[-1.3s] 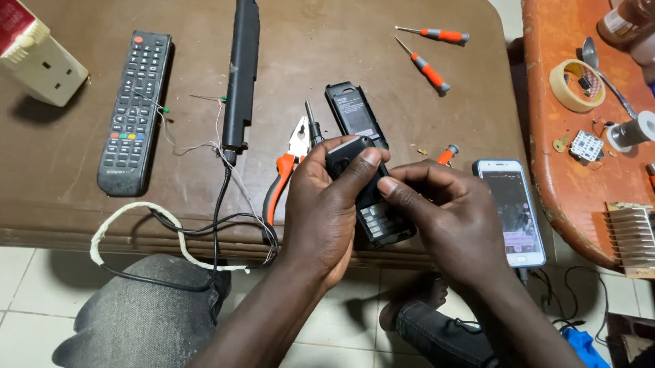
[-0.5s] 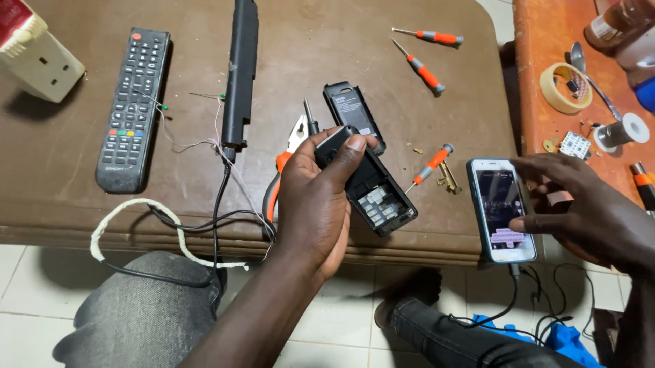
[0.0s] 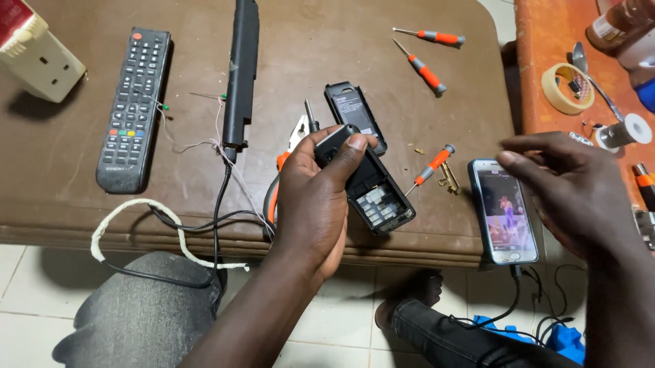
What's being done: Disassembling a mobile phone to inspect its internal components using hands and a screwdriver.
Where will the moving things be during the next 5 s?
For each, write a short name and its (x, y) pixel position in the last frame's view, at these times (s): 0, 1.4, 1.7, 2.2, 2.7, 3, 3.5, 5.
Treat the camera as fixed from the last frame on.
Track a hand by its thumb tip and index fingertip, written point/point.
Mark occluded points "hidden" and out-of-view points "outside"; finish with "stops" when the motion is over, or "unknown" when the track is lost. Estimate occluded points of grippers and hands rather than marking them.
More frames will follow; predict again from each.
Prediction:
black phone body with keypad and screen: (364, 181) (403, 183) (402, 186) (402, 195) (409, 197) (408, 192) (395, 168) (335, 122)
black phone rear housing frame: (364, 179) (403, 179) (402, 184) (402, 193) (411, 192) (413, 187) (473, 170) (377, 153)
left hand: (361, 139)/(346, 128) (407, 174)/(410, 152) (402, 170)/(405, 154) (400, 177)/(404, 177) (397, 173)/(411, 180) (393, 173)/(402, 178) (392, 168)/(387, 156) (337, 131)/(324, 119)
right hand: (501, 159)/(503, 148) (445, 159)/(428, 154) (435, 153)/(417, 158) (432, 159)/(413, 162) (444, 150)/(435, 131) (443, 150)/(439, 134) (494, 133)/(491, 123) (367, 203)/(395, 158)

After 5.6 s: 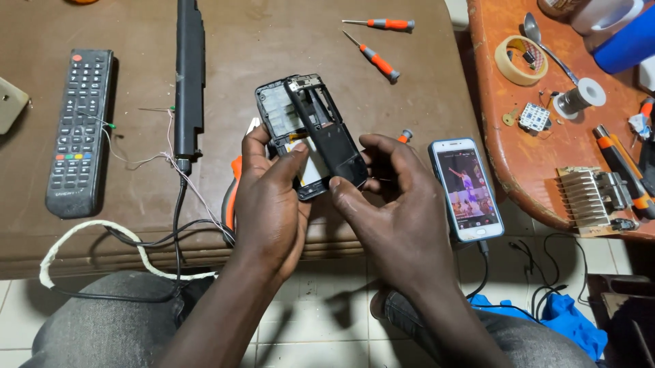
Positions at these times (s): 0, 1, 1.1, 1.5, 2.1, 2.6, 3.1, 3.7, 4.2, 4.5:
black phone body with keypad and screen: (292, 139) (289, 129) (291, 129) (287, 126) (280, 117) (289, 120) (297, 126) stops
black phone rear housing frame: (326, 133) (383, 98) (388, 98) (385, 99) (408, 91) (328, 106) (301, 125) stops
left hand: (306, 147)/(286, 120) (248, 116)/(297, 94) (248, 117)/(296, 92) (256, 118)/(286, 96) (240, 117)/(285, 89) (259, 128)/(261, 103) (259, 121)/(308, 94) (257, 120)/(311, 95) (263, 119)/(316, 97) (274, 116)/(317, 102)
right hand: (336, 182)/(355, 141) (379, 158)/(358, 136) (381, 158)/(359, 137) (370, 169)/(368, 123) (396, 161)/(375, 125) (333, 177)/(346, 133) (327, 181)/(331, 136) (324, 180)/(332, 134) (319, 179)/(332, 135) (319, 184)/(330, 142)

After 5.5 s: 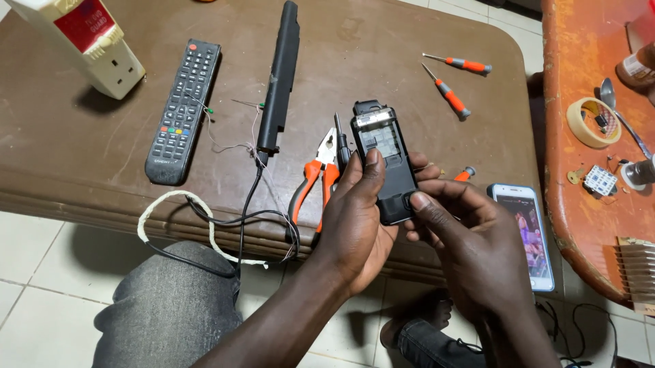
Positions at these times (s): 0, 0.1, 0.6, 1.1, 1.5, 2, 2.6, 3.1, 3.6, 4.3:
black phone body with keypad and screen: (384, 167) (383, 168) (386, 168) (442, 203) (451, 214) (459, 229) (492, 213) (461, 183) (429, 215) (395, 200)
black phone rear housing frame: (386, 167) (386, 168) (387, 168) (444, 201) (453, 213) (460, 228) (493, 210) (463, 182) (430, 214) (396, 199)
left hand: (374, 149)/(415, 159) (375, 150)/(413, 160) (380, 152)/(407, 170) (435, 190)/(448, 189) (451, 210)/(460, 209) (455, 228)/(470, 198) (460, 231)/(471, 213) (434, 202)/(445, 191) (433, 232)/(429, 186) (382, 211)/(383, 164)
right hand: (417, 201)/(416, 193) (415, 203)/(413, 189) (406, 211)/(407, 197) (469, 187)/(474, 167) (483, 202)/(486, 179) (488, 203)/(477, 187) (556, 187)/(546, 172) (496, 194)/(495, 181) (445, 215)/(445, 233) (457, 201)/(455, 187)

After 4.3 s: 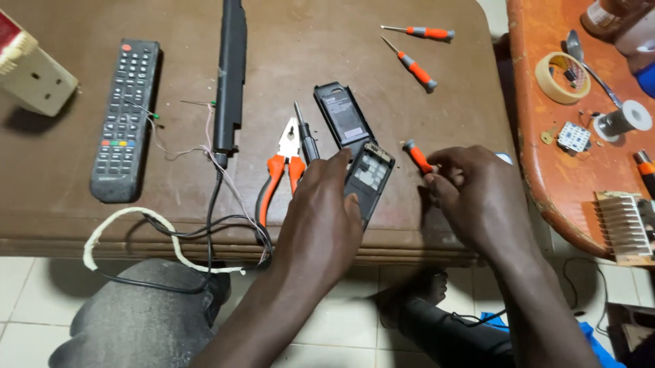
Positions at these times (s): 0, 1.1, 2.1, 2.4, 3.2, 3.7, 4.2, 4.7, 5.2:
black phone body with keypad and screen: (364, 186) (362, 201) (344, 156) (347, 158) (353, 160) (343, 158) (343, 157) (327, 145) (313, 136)
black phone rear housing frame: (365, 185) (363, 200) (345, 155) (348, 157) (354, 159) (344, 157) (344, 156) (328, 144) (314, 136)
orange and grey precision screwdriver: (423, 164) (446, 154) (472, 152) (472, 151) (471, 153) (461, 156) (459, 159) (431, 186) (411, 187)
left hand: (352, 200)/(348, 150) (356, 209)/(350, 155) (356, 171)/(346, 140) (359, 173)/(347, 137) (360, 175)/(352, 147) (382, 178)/(349, 153) (380, 176)/(350, 148) (369, 169)/(338, 149) (357, 157)/(328, 136)
right hand: (430, 179)/(426, 164) (441, 149)/(460, 150) (469, 135)/(493, 154) (470, 133)/(496, 152) (462, 134)/(491, 153) (450, 138)/(485, 155) (446, 141)/(488, 154) (407, 180)/(429, 173) (397, 175)/(417, 186)

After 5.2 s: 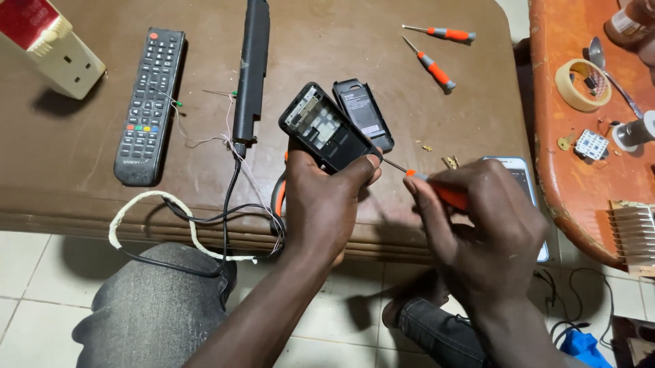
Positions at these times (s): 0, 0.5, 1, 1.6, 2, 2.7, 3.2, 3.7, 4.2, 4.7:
black phone body with keypad and screen: (331, 133) (324, 129) (323, 132) (322, 136) (324, 137) (332, 137) (379, 146) (404, 181) (390, 199) (395, 192)
black phone rear housing frame: (332, 133) (325, 129) (325, 132) (323, 136) (325, 137) (333, 137) (381, 145) (406, 180) (391, 199) (396, 192)
orange and grey precision screwdriver: (435, 188) (431, 188) (415, 189) (418, 193) (420, 196) (427, 194) (508, 181) (499, 167) (390, 156) (373, 154)
left hand: (374, 156)/(346, 134) (366, 153)/(335, 154) (365, 157)/(335, 132) (362, 159)/(334, 158) (364, 162)/(338, 155) (370, 165)/(337, 127) (389, 187)/(373, 151) (408, 224)/(393, 174) (367, 208)/(374, 201) (355, 211)/(355, 202)
right hand: (414, 176)/(434, 188) (408, 172)/(437, 197) (399, 187)/(413, 186) (393, 192)/(421, 172) (399, 192)/(411, 189) (406, 191)/(415, 191) (477, 174)/(485, 185) (481, 162)/(484, 177) (388, 160)/(386, 150) (374, 160)/(370, 142)

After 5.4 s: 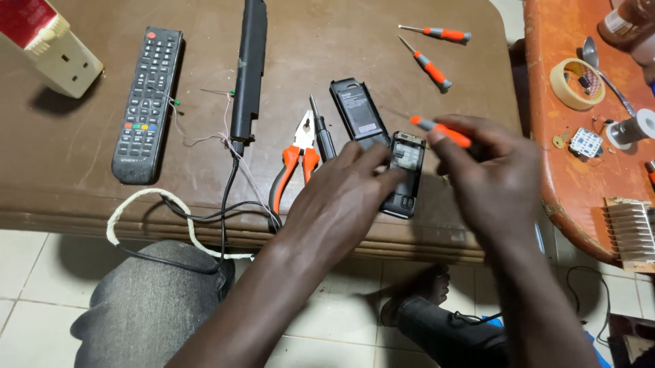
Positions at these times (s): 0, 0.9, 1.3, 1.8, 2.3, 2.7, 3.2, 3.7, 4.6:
black phone body with keypad and screen: (401, 176) (411, 203) (393, 176) (385, 168) stops
black phone rear housing frame: (403, 175) (414, 202) (395, 175) (388, 167) stops
orange and grey precision screwdriver: (432, 128) (502, 121) (492, 137) (471, 172) (460, 182) (456, 186) (455, 187) (455, 187) (468, 163)
left hand: (382, 192)/(400, 179) (401, 224)/(407, 193) (395, 201)/(385, 173) (392, 192)/(375, 164) (365, 184)/(384, 176) (366, 183)/(382, 177) (365, 183)/(381, 179) (362, 185)/(381, 181) (371, 185)/(385, 178)
right hand: (433, 131)/(432, 123) (502, 127)/(505, 119) (493, 145)/(493, 134) (477, 179)/(475, 173) (466, 190)/(466, 190) (460, 192)/(456, 197) (456, 193)/(453, 197) (456, 194)/(452, 203) (461, 145)/(466, 161)

